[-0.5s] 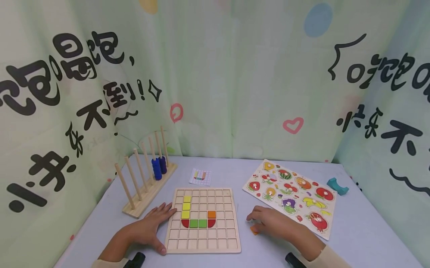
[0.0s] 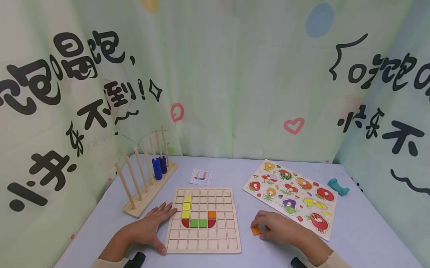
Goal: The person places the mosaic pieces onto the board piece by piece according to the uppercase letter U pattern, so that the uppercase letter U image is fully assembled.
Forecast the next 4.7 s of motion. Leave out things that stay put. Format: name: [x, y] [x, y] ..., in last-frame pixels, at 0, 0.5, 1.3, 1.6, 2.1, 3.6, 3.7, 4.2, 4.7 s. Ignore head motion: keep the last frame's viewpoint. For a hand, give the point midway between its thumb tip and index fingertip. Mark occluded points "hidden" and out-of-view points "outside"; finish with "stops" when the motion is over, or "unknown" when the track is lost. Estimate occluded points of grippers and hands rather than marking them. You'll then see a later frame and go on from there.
orange square tile: [256, 230] [254, 230] [240, 220] [233, 215] [226, 212] [213, 207] stops
right hand: [259, 231] [256, 228] [244, 218] [237, 214] [231, 210] [218, 205] stops

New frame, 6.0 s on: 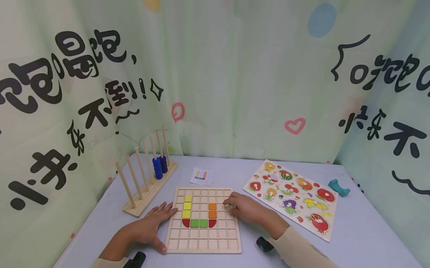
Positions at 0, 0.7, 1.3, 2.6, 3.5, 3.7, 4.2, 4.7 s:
orange square tile: hidden hidden [268, 217] [252, 212] [232, 204] [229, 202] [221, 201] [217, 200]
right hand: [231, 207] [254, 214] [268, 219] [255, 211] [236, 202] [233, 201] [225, 199] [222, 198]

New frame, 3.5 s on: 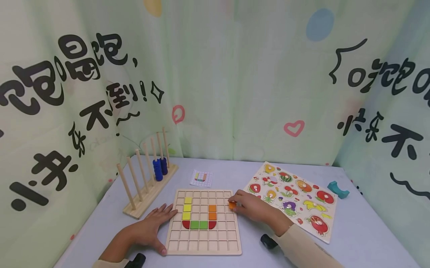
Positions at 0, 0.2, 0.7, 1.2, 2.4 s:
orange square tile: [232, 205] [229, 204] [221, 203] [217, 201] [212, 201]
right hand: [236, 204] [232, 203] [225, 201] [221, 200] [215, 199]

